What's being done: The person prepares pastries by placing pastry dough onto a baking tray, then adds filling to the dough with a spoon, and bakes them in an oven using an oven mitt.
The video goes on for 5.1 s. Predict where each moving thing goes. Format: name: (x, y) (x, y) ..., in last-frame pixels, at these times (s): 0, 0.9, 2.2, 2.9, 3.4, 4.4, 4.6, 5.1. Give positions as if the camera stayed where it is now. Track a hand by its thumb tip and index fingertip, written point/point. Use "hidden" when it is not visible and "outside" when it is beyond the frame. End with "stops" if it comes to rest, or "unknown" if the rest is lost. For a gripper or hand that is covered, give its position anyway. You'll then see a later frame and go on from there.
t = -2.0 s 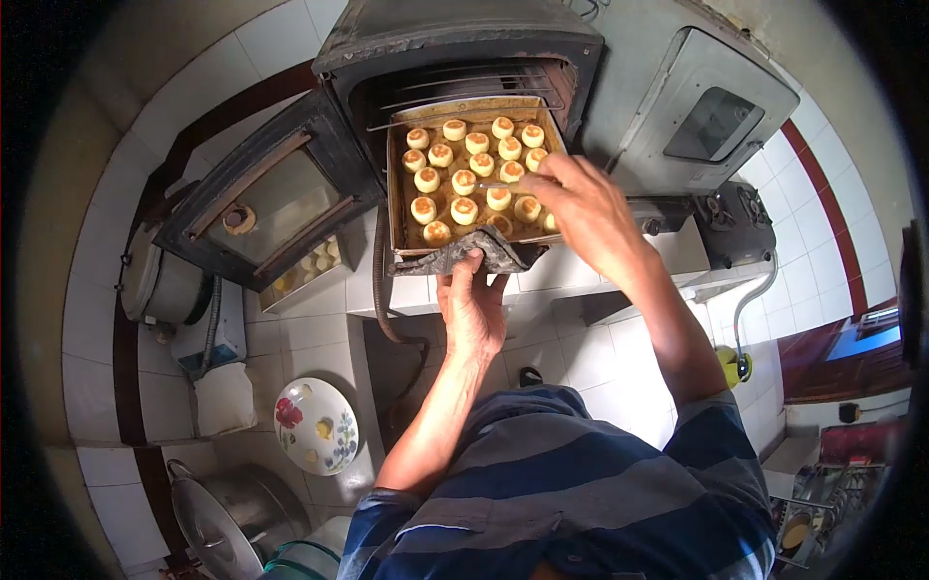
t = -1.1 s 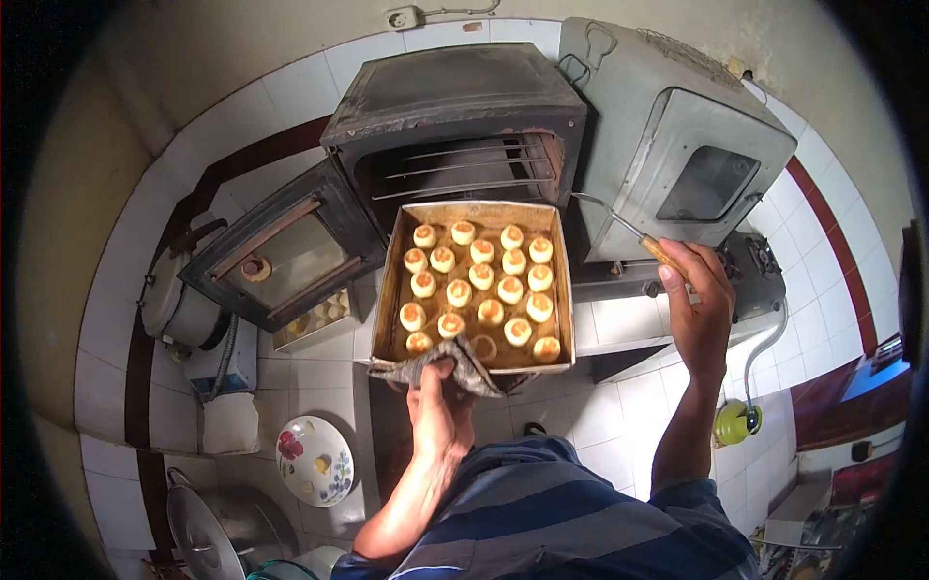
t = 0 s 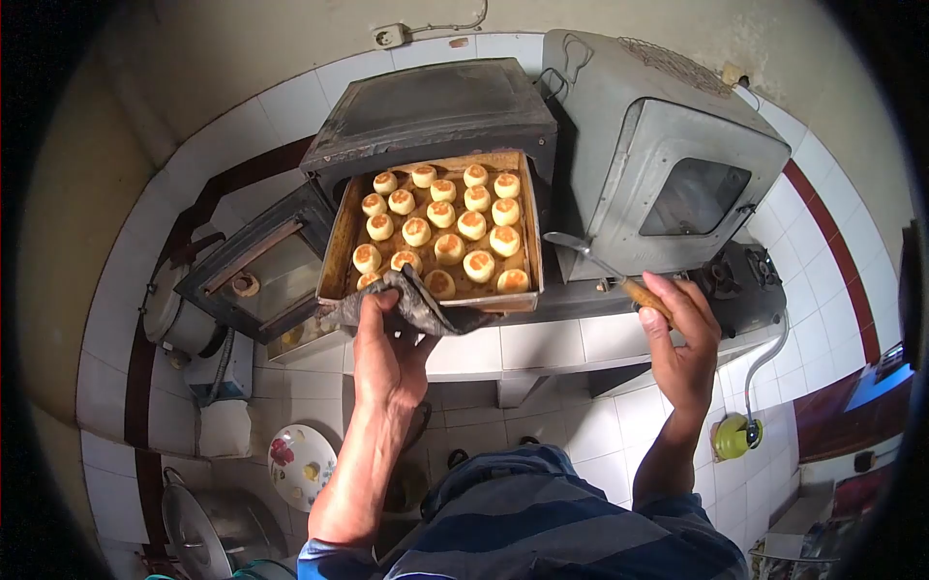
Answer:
baking tray of browned pastries: (436, 232) (431, 197) stops
dark cloth oven mitt: (406, 304) (421, 256) (267, 392) (384, 405) (403, 401) (497, 383) (537, 377) (576, 344)
metal spatula with wooden handle: (613, 273) (492, 247) (612, 278) (621, 281) (567, 236) (551, 358) (587, 362) (609, 338)
dark oven door with glass window: (258, 267) (258, 267) (300, 295) (440, 262) (437, 215) stops
left hand: (390, 288)/(401, 281) (385, 243)/(402, 238) (246, 386)/(254, 372) (342, 428)/(360, 406) (366, 428)/(378, 400) (461, 396)/(483, 379) (511, 381)/(533, 376) (561, 364)/(563, 363)
right hand: (651, 307)/(646, 276) (525, 281)/(519, 251) (604, 322)/(615, 298) (586, 314)/(593, 300) (528, 245)/(536, 247) (537, 374)/(544, 373) (565, 385)/(573, 376) (615, 350)/(617, 337)

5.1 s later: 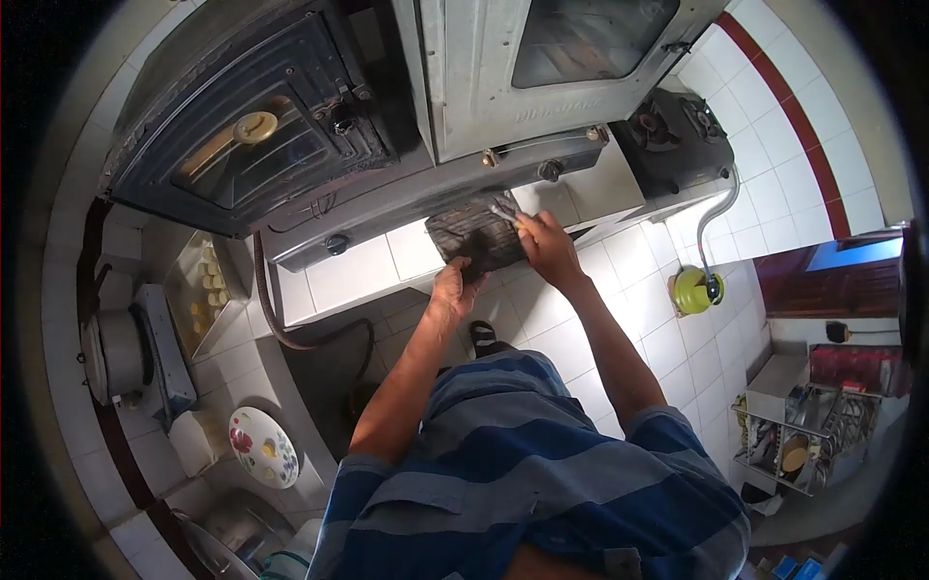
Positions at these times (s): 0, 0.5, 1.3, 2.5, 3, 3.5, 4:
metal spatula with wooden handle: (514, 219) (469, 221) (480, 223) stops
left hand: (466, 258)/(470, 255) (432, 272)/(431, 271) (340, 241)/(352, 249) stops
right hand: (524, 233)/(524, 216) (480, 226)/(477, 215) (476, 304)/(470, 300) (457, 300)/(452, 294) (457, 305)/(449, 300) stops

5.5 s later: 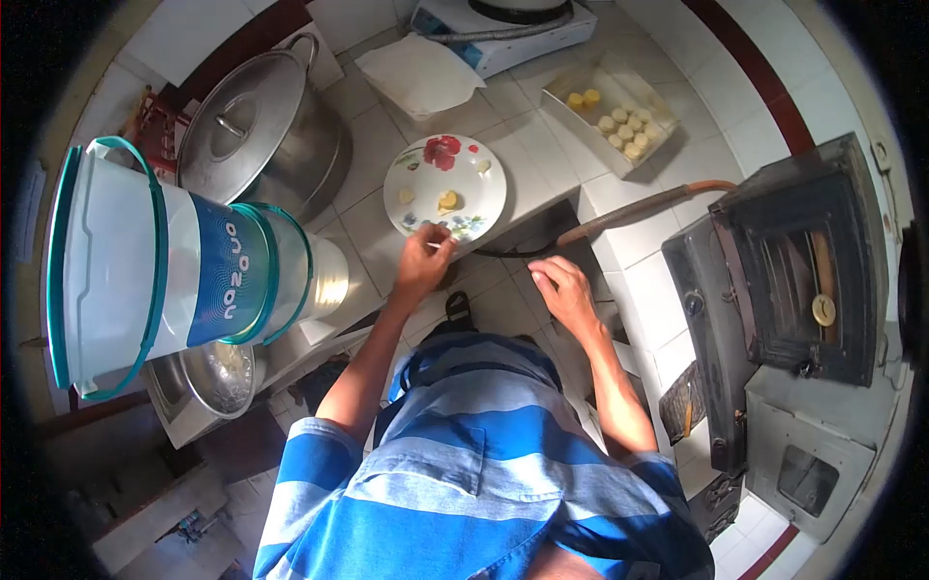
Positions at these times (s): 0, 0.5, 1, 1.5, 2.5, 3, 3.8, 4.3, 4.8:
left hand: (453, 241)/(447, 238) (432, 214)/(426, 205) (434, 212)/(432, 207) (435, 210)/(434, 206) (452, 223)/(435, 199) (437, 218)/(423, 200) (438, 212)/(433, 208) (440, 213)/(447, 204) (442, 216)/(434, 213)
right hand: (537, 274)/(535, 267) (476, 204)/(475, 190) (464, 197)/(458, 185) (461, 195)/(456, 184) (455, 197)/(452, 187) (462, 201)/(444, 189) (452, 191)/(446, 179) (445, 198)/(444, 182) (443, 196)/(445, 179)

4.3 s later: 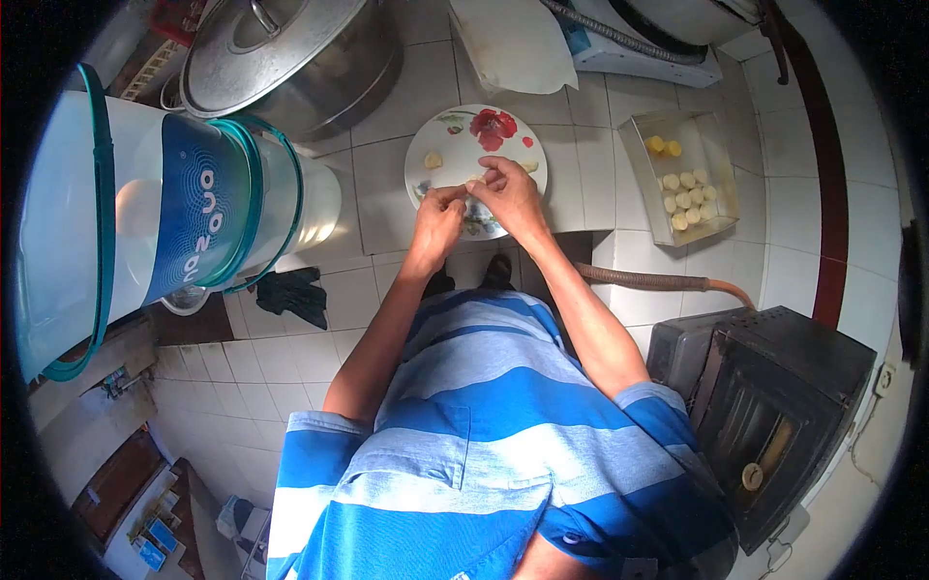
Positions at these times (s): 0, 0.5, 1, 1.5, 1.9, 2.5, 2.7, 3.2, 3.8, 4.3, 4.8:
left hand: (462, 203)/(473, 193) (463, 203)/(455, 194) (461, 200)/(461, 196) (467, 195)/(458, 187) (469, 188)/(456, 175) (478, 188)/(467, 175) (482, 193)/(474, 180) (479, 172)/(476, 166) (454, 187)/(467, 184) (446, 182)/(472, 181) (450, 194)/(470, 185)
right hand: (475, 185)/(482, 164) (474, 182)/(484, 162) (474, 188)/(483, 165) (474, 185)/(483, 164) (494, 194)/(487, 173) (511, 189)/(511, 169) (517, 188)/(515, 169) (529, 186)/(526, 165) (482, 219)/(476, 198) (485, 206)/(483, 189) (484, 208)/(484, 190)

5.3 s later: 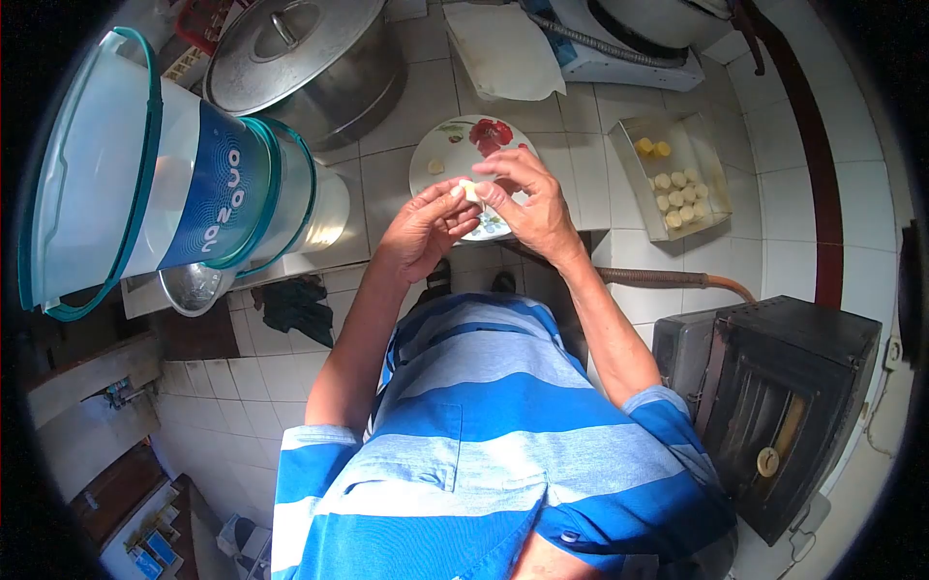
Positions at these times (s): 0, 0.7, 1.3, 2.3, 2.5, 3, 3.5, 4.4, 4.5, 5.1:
small filled pastry dough piece: (469, 190) (466, 187) (471, 190) (478, 198) (469, 199) (465, 200) (465, 200) (465, 200) (465, 200) (455, 177)
left hand: (453, 188)/(466, 181) (442, 184)/(464, 178) (456, 191)/(469, 179) (482, 202)/(481, 178) (466, 211)/(465, 188) (427, 190)/(414, 169) (461, 174)/(461, 164) (436, 179)/(437, 154) (432, 186)/(429, 163) (435, 178)/(446, 166)
right hand: (474, 195)/(480, 183) (482, 197)/(487, 185) (479, 195)/(482, 185) (490, 164)/(489, 153) (458, 162)/(453, 153) (442, 163)/(445, 157) (469, 165)/(467, 163) (465, 215)/(464, 181) (462, 217)/(459, 183) (470, 175)/(482, 139)

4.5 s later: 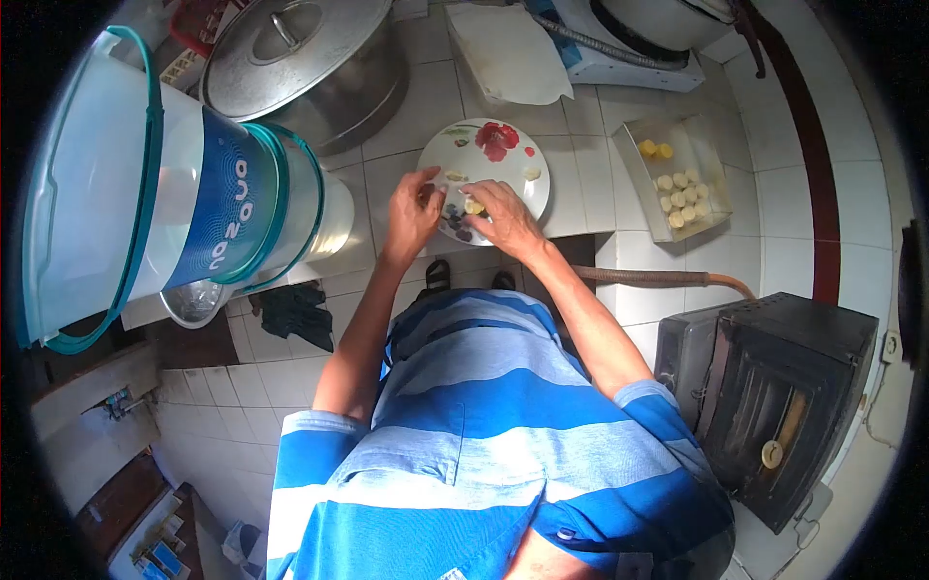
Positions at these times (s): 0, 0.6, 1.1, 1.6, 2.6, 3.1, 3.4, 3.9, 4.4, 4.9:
small filled pastry dough piece: (473, 206) (467, 183) (471, 185) (475, 182) (479, 171) (478, 178) (492, 185) (496, 198) (492, 198) (507, 195)
left hand: (441, 192)/(437, 168) (447, 186)/(457, 173) (456, 189)/(463, 175) (454, 184)/(463, 170) (475, 171)/(468, 166) (477, 184)/(470, 165) (482, 192)/(478, 170) (496, 209)/(488, 182) (477, 197)/(483, 182) (487, 196)/(496, 176)
right hand: (471, 222)/(468, 188) (485, 184)/(496, 146) (478, 188)/(482, 160) (494, 199)/(492, 172) (507, 211)/(488, 169) (503, 198)/(508, 163) (505, 192)/(509, 173) (506, 201)/(509, 190) (510, 221)/(512, 194) (505, 216)/(527, 164)

